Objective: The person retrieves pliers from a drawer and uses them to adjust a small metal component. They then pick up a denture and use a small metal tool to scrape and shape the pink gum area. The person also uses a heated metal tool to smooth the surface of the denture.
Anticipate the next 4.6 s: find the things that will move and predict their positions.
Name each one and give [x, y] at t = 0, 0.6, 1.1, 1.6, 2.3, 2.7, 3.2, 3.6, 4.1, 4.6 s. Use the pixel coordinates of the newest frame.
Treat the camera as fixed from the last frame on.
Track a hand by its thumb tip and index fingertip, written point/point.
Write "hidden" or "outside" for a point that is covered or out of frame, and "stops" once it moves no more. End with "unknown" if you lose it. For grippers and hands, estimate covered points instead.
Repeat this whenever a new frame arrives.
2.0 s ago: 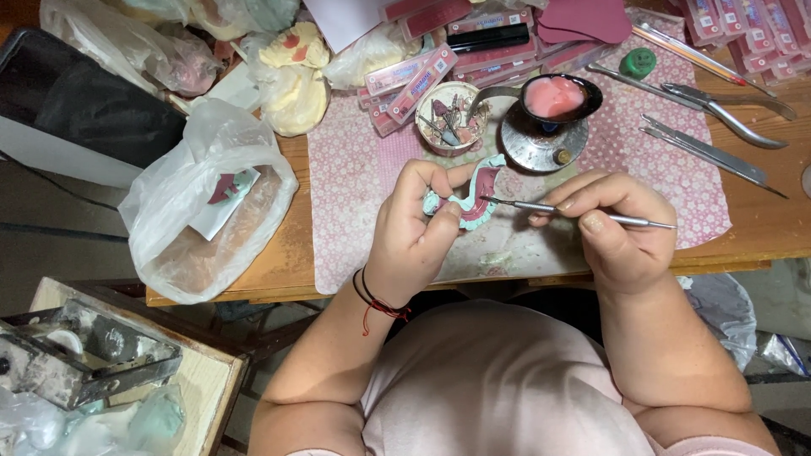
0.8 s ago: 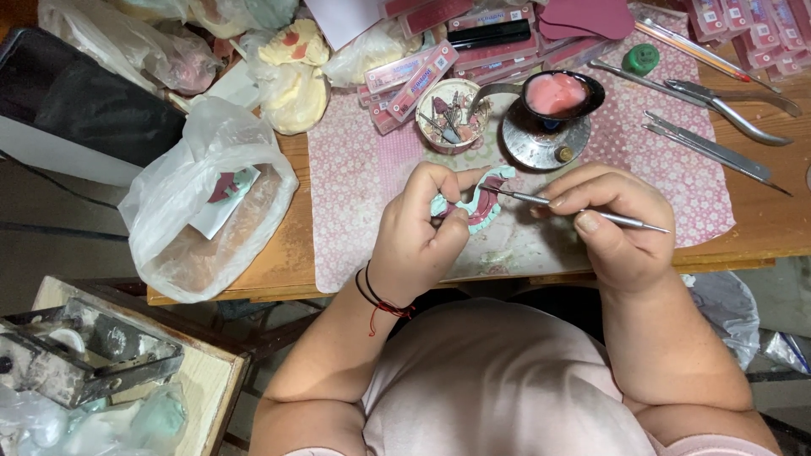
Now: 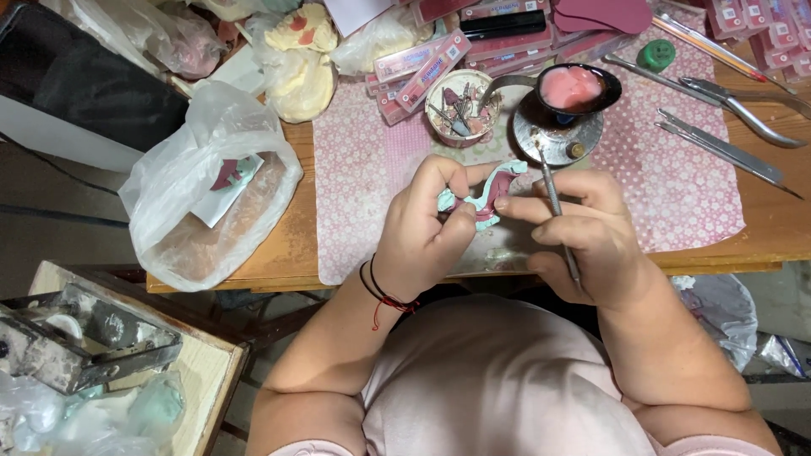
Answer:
metal wax spatula: [558, 213] [543, 215] [560, 199] [550, 216] [541, 217] [544, 215] [550, 213] [604, 202] [711, 153] [693, 113]
left hand: [465, 210]/[461, 195] [473, 209]/[465, 194] [465, 209]/[462, 193] [469, 202]/[465, 189] [475, 199]/[468, 183] [471, 195]/[460, 184] [474, 194]/[463, 182] [472, 198]/[459, 182] [502, 233]/[465, 167] [496, 218]/[462, 166]
right hand: [538, 259]/[544, 238] [518, 254]/[526, 250] [536, 246]/[548, 236] [528, 240]/[532, 245] [524, 239]/[529, 252] [523, 235]/[535, 249] [531, 240]/[536, 244] [562, 229]/[585, 237] [725, 154]/[703, 128] [701, 95]/[672, 100]

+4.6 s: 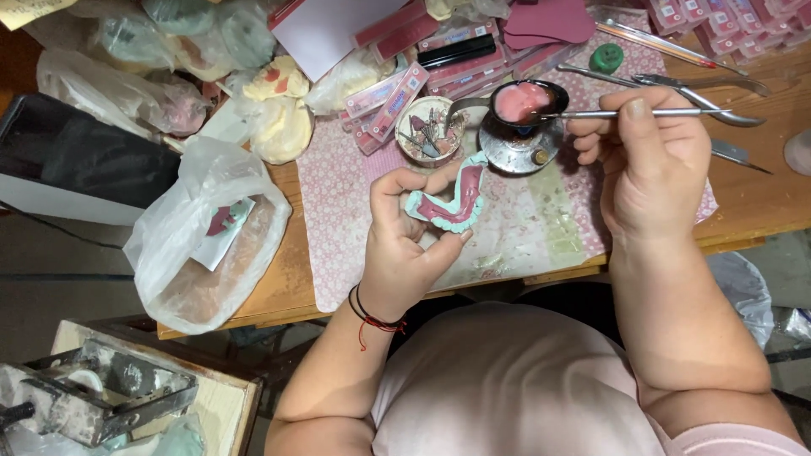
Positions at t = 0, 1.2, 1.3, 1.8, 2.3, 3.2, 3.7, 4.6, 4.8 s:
metal wax spatula: [631, 114] [584, 190] [585, 191] [584, 201] [638, 122] [576, 217] [573, 227] [635, 120] [638, 126]
left hand: [466, 232]/[427, 189] [472, 245]/[441, 192] [470, 245]/[439, 192] [469, 243]/[437, 196] [474, 238]/[437, 196] [473, 237]/[437, 199] [472, 237]/[437, 199] [468, 236]/[434, 209] [467, 232]/[436, 209]
right hand: [633, 98]/[612, 104] [584, 192]/[566, 182] [585, 192]/[568, 182] [583, 207]/[568, 195] [632, 107]/[608, 112] [574, 220]/[553, 209] [568, 229]/[548, 220] [632, 105]/[606, 106] [644, 116]/[613, 114]

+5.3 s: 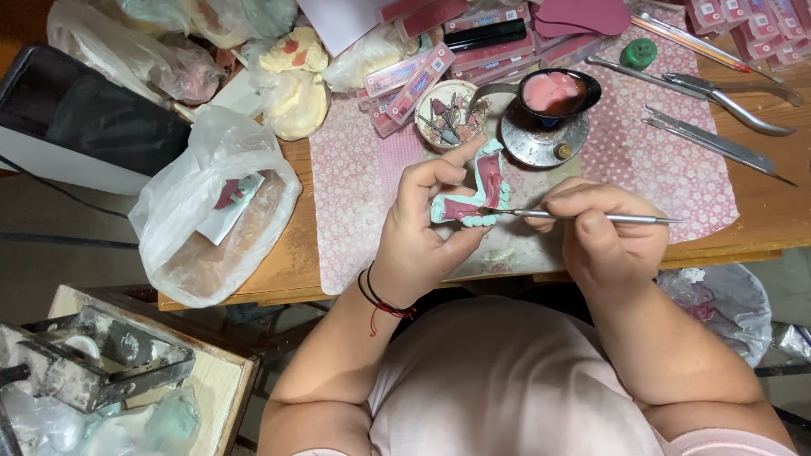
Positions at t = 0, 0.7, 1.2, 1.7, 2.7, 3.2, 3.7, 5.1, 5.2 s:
metal wax spatula: [583, 215] [582, 222] [605, 209] [666, 117] [582, 213] [575, 224] [572, 223] [589, 198] [574, 205]
left hand: [483, 223]/[459, 187] [478, 219]/[460, 136] [471, 224]/[459, 135] [481, 230]/[462, 140] [474, 237]/[464, 145] [480, 235]/[457, 150] [479, 234]/[456, 153] [492, 230]/[457, 137] [491, 230]/[458, 136]
right hand: [585, 217]/[557, 210] [587, 228]/[563, 214] [615, 212]/[589, 196] [673, 101]/[640, 100] [587, 215]/[558, 205] [579, 228]/[554, 217] [574, 227]/[550, 216] [597, 192]/[568, 189] [583, 200]/[556, 197]

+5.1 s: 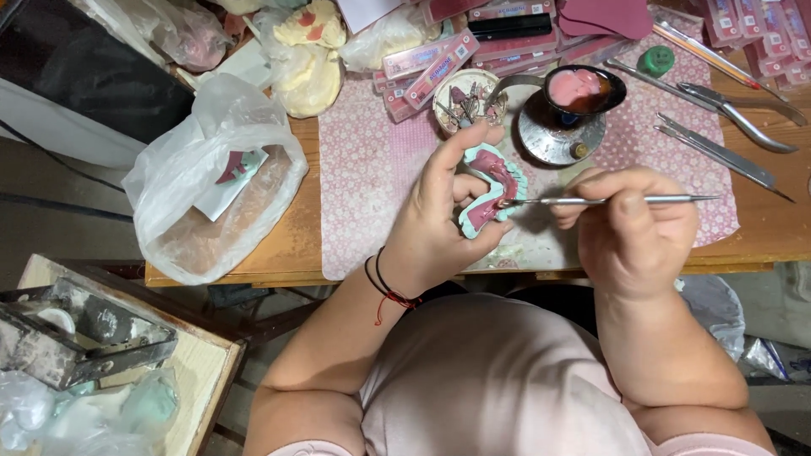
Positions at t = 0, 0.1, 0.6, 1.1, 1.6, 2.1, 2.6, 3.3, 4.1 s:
metal wax spatula: [611, 200] [596, 206] [588, 216] [584, 218] [590, 214] [607, 212] [591, 226] [603, 234] [673, 112]
left hand: [508, 226]/[484, 128] [507, 226]/[485, 128] [504, 222]/[486, 130] [498, 218]/[493, 131] [490, 217]/[499, 132] [491, 218]/[498, 130] [496, 223]/[489, 126] [497, 223]/[489, 126] [505, 216]/[481, 128]
right hand: [621, 195]/[589, 190] [607, 201]/[576, 197] [591, 216]/[567, 208] [582, 221]/[557, 208] [591, 215]/[568, 203] [606, 214]/[583, 201] [589, 226]/[565, 217] [592, 234]/[570, 221] [692, 66]/[668, 113]

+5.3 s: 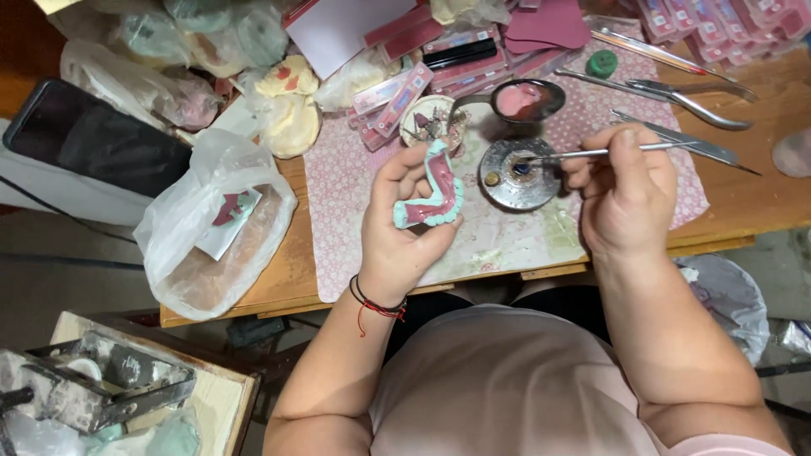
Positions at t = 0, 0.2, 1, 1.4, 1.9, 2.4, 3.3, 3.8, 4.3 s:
teal dental model with pink wax: [436, 196] [437, 196] [455, 194] [464, 200] [468, 202] [469, 202] [468, 202] [453, 196] [451, 198]
metal wax spatula: [606, 152] [613, 153] [633, 116] [592, 182] [587, 194] [573, 218] [581, 224] [618, 125] [626, 155]
left hand: [459, 218]/[424, 152] [458, 216]/[432, 151] [459, 217]/[435, 178] [462, 223]/[443, 164] [467, 223]/[449, 164] [460, 227]/[453, 165] [459, 228]/[449, 167] [456, 226]/[426, 155] [458, 228]/[425, 158]
right hand: [627, 129]/[596, 141] [637, 130]/[606, 144] [644, 100]/[622, 109] [601, 176]/[576, 173] [580, 192]/[561, 185] [562, 216]/[545, 210] [573, 224]/[553, 210] [624, 110]/[601, 111] [640, 149]/[602, 140]

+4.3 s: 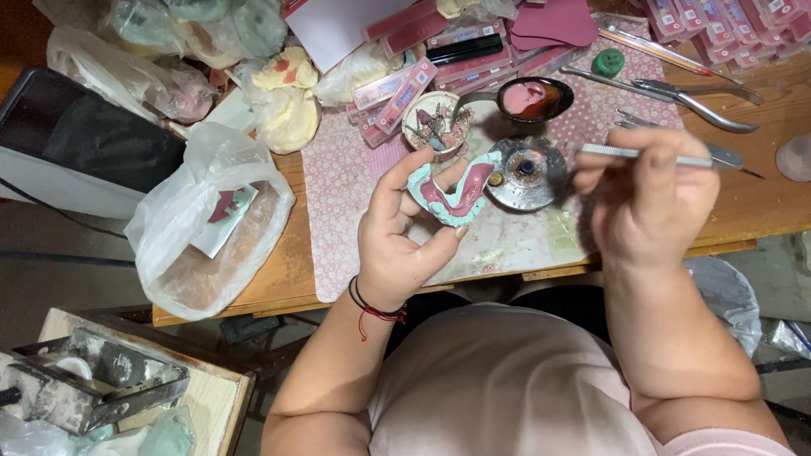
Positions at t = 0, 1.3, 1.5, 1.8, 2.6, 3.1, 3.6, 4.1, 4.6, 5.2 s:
metal wax spatula: [637, 155] [580, 227] [581, 226] [575, 230] [573, 240] [585, 223] [615, 201] [618, 157] [640, 157] [650, 125]
left hand: [462, 227]/[430, 154] [464, 227]/[433, 161] [464, 226]/[432, 161] [465, 227]/[433, 161] [467, 224]/[433, 161] [466, 227]/[433, 164] [466, 226]/[432, 164] [461, 219]/[422, 190] [469, 223]/[432, 154] [471, 229]/[437, 148]
right hand: [653, 149]/[612, 139] [575, 228]/[551, 216] [574, 228]/[554, 215] [562, 233]/[541, 217] [566, 245]/[545, 226] [582, 224]/[561, 209] [616, 203]/[589, 184] [637, 136]/[598, 148] [660, 139]/[622, 149] [660, 109]/[632, 114]

